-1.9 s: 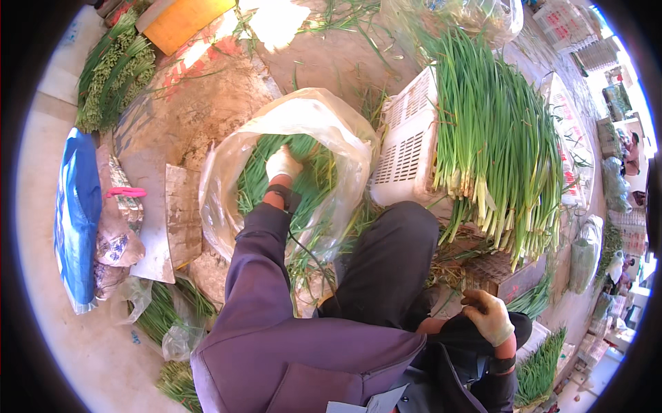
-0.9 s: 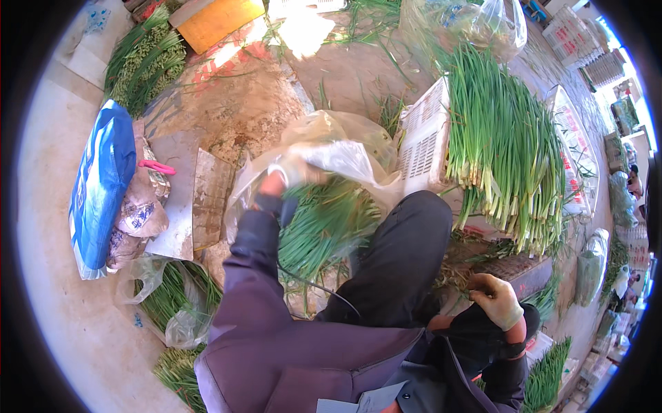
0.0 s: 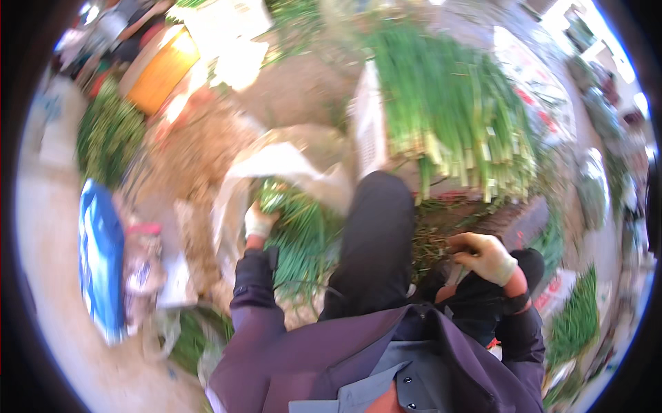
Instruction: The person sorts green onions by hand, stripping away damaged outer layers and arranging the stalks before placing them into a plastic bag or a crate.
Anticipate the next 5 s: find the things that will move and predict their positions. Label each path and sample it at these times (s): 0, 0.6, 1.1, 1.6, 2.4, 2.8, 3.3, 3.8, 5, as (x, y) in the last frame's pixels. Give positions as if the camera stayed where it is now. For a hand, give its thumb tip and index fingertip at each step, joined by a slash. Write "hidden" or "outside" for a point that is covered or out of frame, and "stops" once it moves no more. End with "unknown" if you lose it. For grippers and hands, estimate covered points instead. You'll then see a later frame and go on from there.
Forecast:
bunch of green onions: (290, 212) (277, 261) (279, 248) (279, 211) (257, 191) (193, 200) (616, 164) (565, 217) (349, 191)
left hand: (279, 212)/(269, 198) (303, 248)/(280, 223) (303, 256)/(291, 250) (310, 248)/(289, 233) (245, 226)/(251, 178) (207, 160)/(209, 140) (556, 176)/(571, 118) (477, 261)/(478, 208) (318, 167)/(321, 160)
right hand: (459, 258)/(452, 242) (292, 264)/(271, 235) (315, 235)/(315, 227) (335, 196)/(321, 175) (424, 216)/(403, 176) (387, 255)/(367, 165) unknown

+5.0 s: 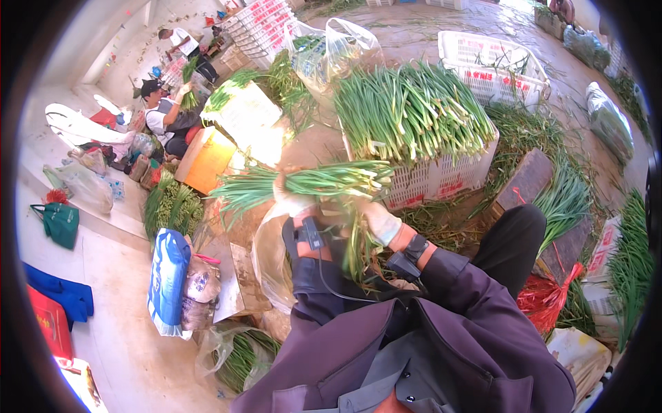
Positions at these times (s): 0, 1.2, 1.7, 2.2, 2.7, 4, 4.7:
bunch of green onions: (305, 184) (286, 204) (293, 199) (250, 218) (395, 241) (293, 202) (285, 192)
handful of stripped onion leaves: (359, 237) (389, 174) (357, 205) (431, 175) (409, 95) (389, 220) (350, 188)
left hand: (280, 172)/(284, 171) (276, 189)/(284, 181) (271, 191)/(280, 184) (220, 216)/(231, 210) (386, 213)/(400, 210) (306, 202)/(316, 192) (304, 205)/(314, 195)
right hand: (352, 197)/(332, 198) (381, 151)/(385, 152) (341, 171)/(346, 174) (435, 115)/(428, 120) (392, 41)/(387, 49) (390, 241)/(384, 228) (344, 209)/(339, 197)

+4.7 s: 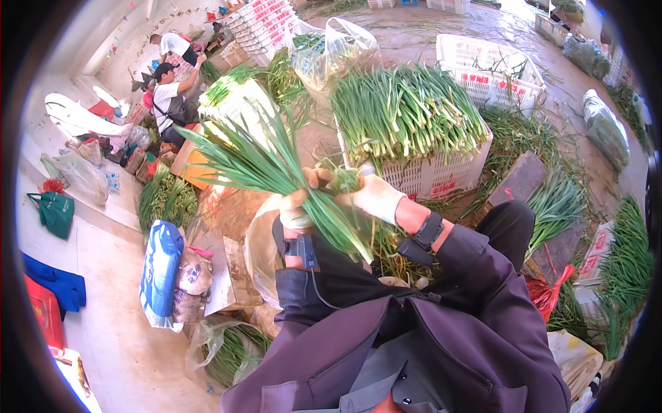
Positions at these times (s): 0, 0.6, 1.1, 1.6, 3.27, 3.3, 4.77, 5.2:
bunch of green onions: (281, 181) (264, 202) (307, 131) (431, 56) hidden hidden hidden hidden
handful of stripped onion leaves: (344, 181) (427, 151) (545, 99) hidden hidden hidden hidden hidden
bunch of green onions: hidden hidden hidden hidden (309, 241) (309, 240) (297, 160) (306, 169)
left hand: (299, 194)/(309, 185) (234, 200)/(239, 190) (279, 110)/(295, 106) (429, 37)/(433, 40) (333, 243)/(313, 229) (330, 243)/(313, 230) (253, 169)/(275, 151) (275, 149)/(284, 141)
right hand: (338, 200)/(333, 190) (424, 160)/(426, 159) (545, 107)/(549, 90) (447, 73)/(452, 55) (459, 89)/(455, 68) (455, 92)/(449, 70) (353, 141)/(346, 127) (357, 174)/(346, 145)

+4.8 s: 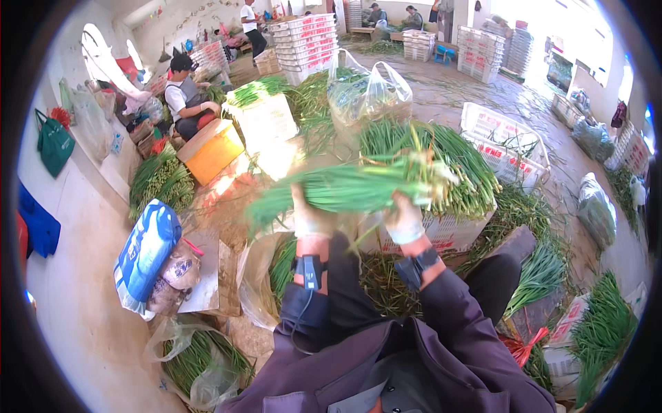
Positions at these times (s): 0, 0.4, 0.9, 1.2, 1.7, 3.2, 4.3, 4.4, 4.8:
bunch of green onions: (346, 189) (346, 199) (339, 211) (306, 189) (330, 192) (318, 190) (322, 192) (320, 187) (301, 200)
handful of stripped onion leaves: hidden hidden (411, 187) (483, 194) (387, 240) (386, 213) (403, 196) (402, 189) (393, 189)
left hand: (301, 184)/(325, 173) (325, 171)/(333, 167) (315, 177)/(323, 176) (274, 169)/(278, 166) (287, 178)/(298, 169) (300, 169)/(308, 163) (275, 170)/(284, 165) (296, 171)/(305, 166) (311, 183)/(320, 175)
right hand: (402, 188)/(396, 173) (402, 218)/(394, 190) (411, 207)/(403, 199) (477, 200)/(461, 193) (381, 223)/(372, 208) (386, 220)/(386, 201) (390, 219)/(389, 210) (384, 216)/(387, 208) (377, 208)/(381, 204)

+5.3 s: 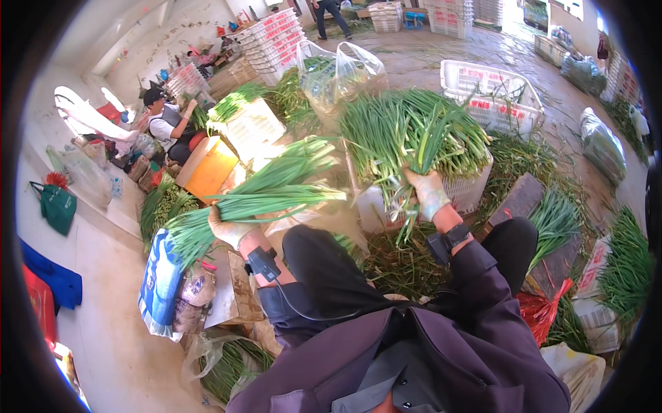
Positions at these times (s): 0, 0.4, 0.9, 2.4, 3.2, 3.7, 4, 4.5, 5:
bunch of green onions: (259, 199) (296, 190) (285, 198) (294, 166) (291, 181) (294, 186) (285, 184) (327, 168) (301, 182)
handful of stripped onion leaves: (421, 165) (367, 211) (390, 136) (329, 203) (395, 161) (419, 155) (433, 156) (394, 170) (426, 159)
left hand: (211, 208)/(215, 199) (246, 193)/(249, 181) (243, 197)/(251, 186) (244, 185)/(250, 173) (248, 196)/(254, 184) (249, 196)/(251, 186) (240, 200)/(246, 187) (273, 182)/(283, 174) (259, 195)/(265, 184)
right hand: (405, 168)/(403, 169) (356, 197)/(347, 188) (371, 163)/(376, 160) (322, 200)/(311, 196) (375, 155)/(368, 159) (402, 154)/(399, 155) (417, 146)/(410, 147) (373, 187)/(367, 183) (412, 162)/(404, 154)

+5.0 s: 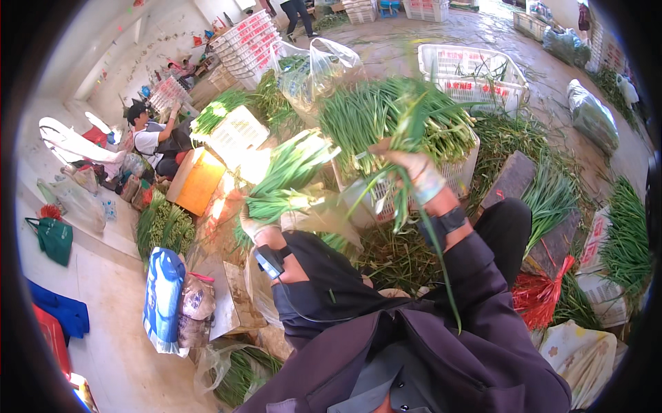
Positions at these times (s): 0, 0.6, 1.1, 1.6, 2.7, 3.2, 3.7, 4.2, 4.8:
bunch of green onions: (281, 186) (284, 178) (287, 178) (344, 123) (374, 105) hidden hidden hidden hidden
handful of stripped onion leaves: (403, 150) (374, 179) (365, 175) (569, 87) hidden hidden hidden hidden hidden
withered yellow onion leaf: hidden hidden hidden hidden hidden (380, 109) (383, 77) (500, 71) hidden
left hand: (243, 203)/(248, 191) (244, 200)/(253, 187) (247, 196)/(251, 184) (293, 127)/(304, 121) (365, 99)/(355, 99) (379, 116)/(375, 121) (354, 104)/(359, 105) (394, 105)/(395, 103) (415, 108)/(418, 105)
right hand: (388, 154)/(381, 146) (354, 191)/(350, 178) (349, 189)/(339, 188) (562, 100)/(571, 98) (401, 94)/(398, 89) (392, 100)/(392, 98) (392, 69)/(388, 74) (502, 76)/(505, 63) (443, 120)/(440, 121)

